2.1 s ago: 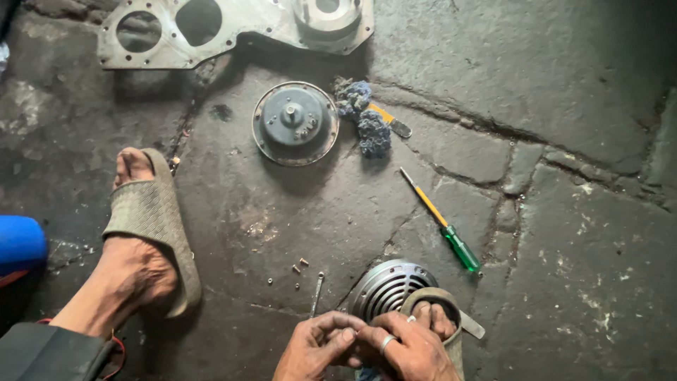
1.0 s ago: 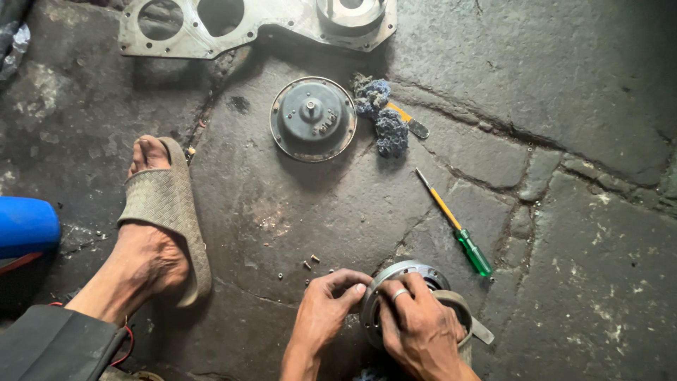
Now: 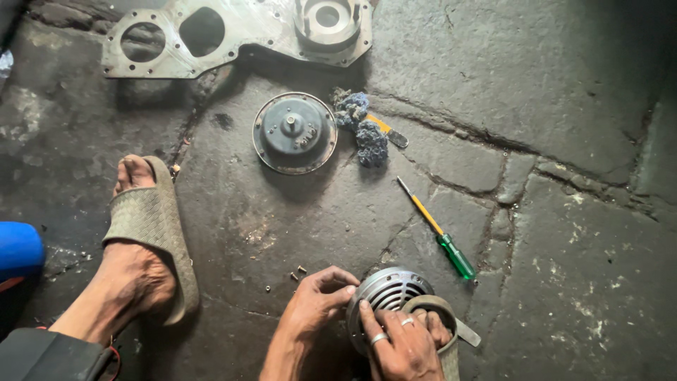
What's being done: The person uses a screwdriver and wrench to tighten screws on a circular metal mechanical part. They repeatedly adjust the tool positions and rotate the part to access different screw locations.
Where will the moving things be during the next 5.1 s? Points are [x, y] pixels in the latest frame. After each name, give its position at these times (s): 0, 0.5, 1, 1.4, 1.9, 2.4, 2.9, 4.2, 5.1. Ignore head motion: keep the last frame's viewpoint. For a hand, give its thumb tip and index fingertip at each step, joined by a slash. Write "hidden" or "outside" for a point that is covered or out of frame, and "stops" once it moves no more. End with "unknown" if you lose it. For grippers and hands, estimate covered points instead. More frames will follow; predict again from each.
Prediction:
green-handled screwdriver with yellow shaft: [438, 231] [438, 231] [470, 237] [407, 353] [394, 337] [408, 324] [447, 317] [415, 370] [421, 362]
left hand: [353, 290]/[356, 285] [343, 284]/[345, 282] [336, 283]/[339, 280] [337, 284]/[338, 277] [337, 287]/[339, 283] [341, 294]/[345, 288] [347, 289]/[349, 283] [351, 290]/[355, 287] [352, 289]/[356, 286]
right hand: [370, 339]/[365, 304] [379, 315]/[371, 293] [452, 251]/[461, 232] [423, 334]/[411, 317] [389, 322]/[389, 304] [388, 301]/[385, 288] [466, 351]/[457, 309] [468, 380]/[449, 357] outside/[445, 345]

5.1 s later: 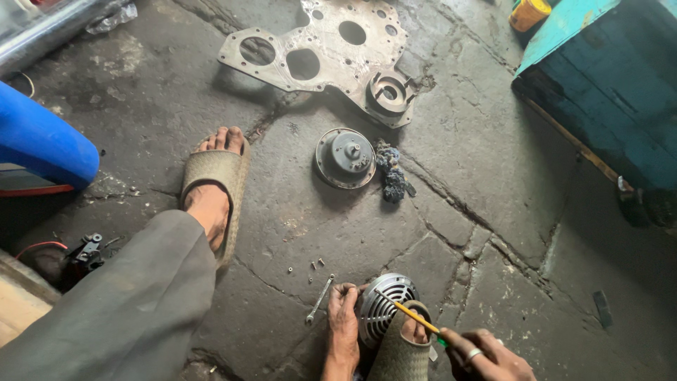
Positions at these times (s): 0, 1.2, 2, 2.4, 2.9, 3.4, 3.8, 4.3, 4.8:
green-handled screwdriver with yellow shaft: [432, 328] [433, 317] [426, 308] [430, 307] [424, 314] [427, 308] [430, 300] [424, 302] [427, 307]
right hand: [456, 357]/[443, 323] [446, 316]/[457, 338] [439, 309]/[446, 326] [453, 316]/[442, 295] [456, 341]/[441, 313] [466, 345]/[444, 307] [449, 307]/[442, 303] [453, 335]/[427, 305] [471, 339]/[435, 303]

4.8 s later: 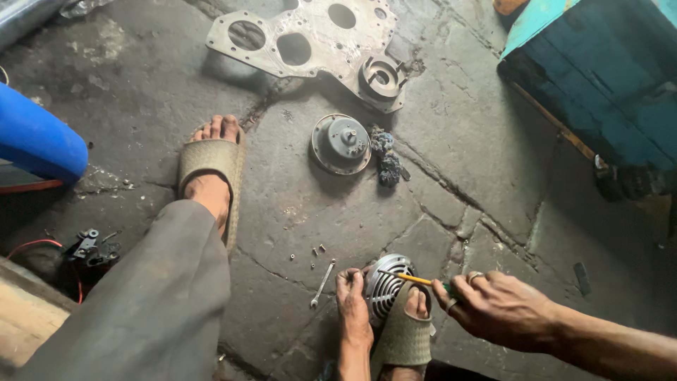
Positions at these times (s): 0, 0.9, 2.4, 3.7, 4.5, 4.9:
right hand: [473, 310]/[438, 279] [442, 290]/[431, 278] [448, 290]/[438, 285] [450, 292]/[437, 281] [443, 293]/[434, 286] [452, 313]/[431, 288]

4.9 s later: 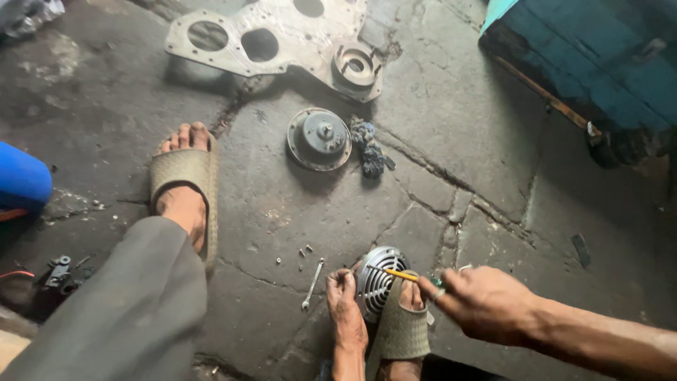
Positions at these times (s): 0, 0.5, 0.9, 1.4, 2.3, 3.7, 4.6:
green-handled screwdriver with yellow shaft: [419, 279] [415, 274] [422, 277] [416, 284] [411, 267] [407, 279] [409, 273]
left hand: [347, 274]/[349, 272] [347, 272]/[348, 270] [349, 270]/[350, 269] [353, 270]/[351, 268] [360, 258]/[361, 257] [372, 271]/[352, 263] [376, 269]/[358, 262]
right hand: [440, 304]/[418, 281] [453, 298]/[418, 266] [435, 274]/[434, 278] [429, 281]/[421, 271] [436, 283]/[417, 268] [418, 277]/[415, 276] [442, 295]/[423, 274]

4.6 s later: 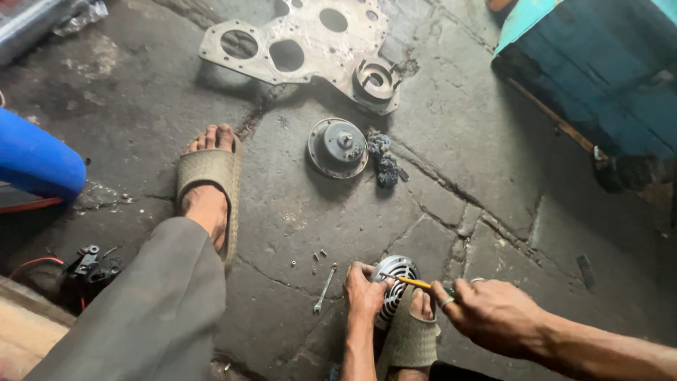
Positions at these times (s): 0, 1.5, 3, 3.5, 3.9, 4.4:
green-handled screwdriver with yellow shaft: [426, 286] [436, 284] [440, 292] [444, 295] [452, 300] [451, 301]
small silver wrench: [326, 288] [326, 288] [326, 288] [341, 282] [341, 282] [349, 286]
left hand: [390, 280]/[371, 272] [387, 278]/[371, 269] [389, 280]/[376, 272] [321, 294]/[315, 289] [322, 288]/[317, 288] [324, 296]/[320, 293]
right hand: [459, 310]/[440, 288] [454, 294]/[448, 283] [451, 296]/[444, 306] [454, 298]/[448, 305] [459, 306]/[451, 304] [460, 307]/[452, 306]

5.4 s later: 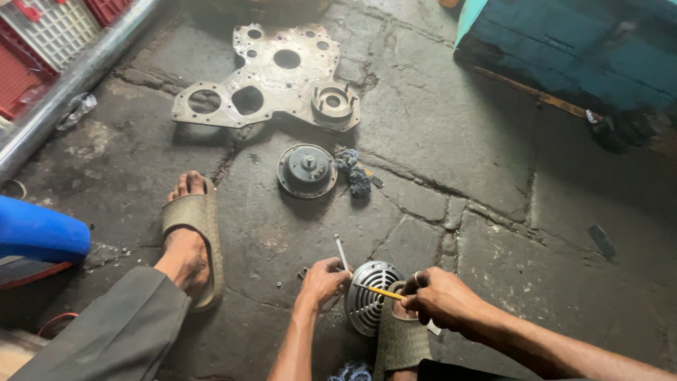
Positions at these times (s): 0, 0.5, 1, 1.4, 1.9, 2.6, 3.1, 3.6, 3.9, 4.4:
green-handled screwdriver with yellow shaft: [399, 297] [397, 298] [390, 298] [384, 305] [384, 298] [384, 297] [381, 298] [387, 302] [383, 297] [389, 298]
small silver wrench: [343, 257] [350, 258] [324, 280] [329, 285] [325, 292] [332, 296] [339, 266] [327, 292] [335, 263] [329, 291]
left hand: [348, 275]/[349, 273] [353, 271]/[350, 274] [338, 282]/[344, 279] [329, 270]/[349, 287] [322, 280]/[343, 282] [328, 281]/[345, 279] [342, 256]/[350, 275] [330, 281]/[349, 281] [342, 256]/[350, 273] [329, 279]/[346, 277]
right hand: [405, 303]/[404, 305] [403, 304]/[405, 299] [399, 298]/[400, 306] [412, 328]/[393, 300] [389, 304]/[382, 288] [388, 306]/[391, 298] [404, 320]/[389, 292] [395, 308]/[391, 299] [404, 314]/[403, 295] [392, 306]/[393, 300]

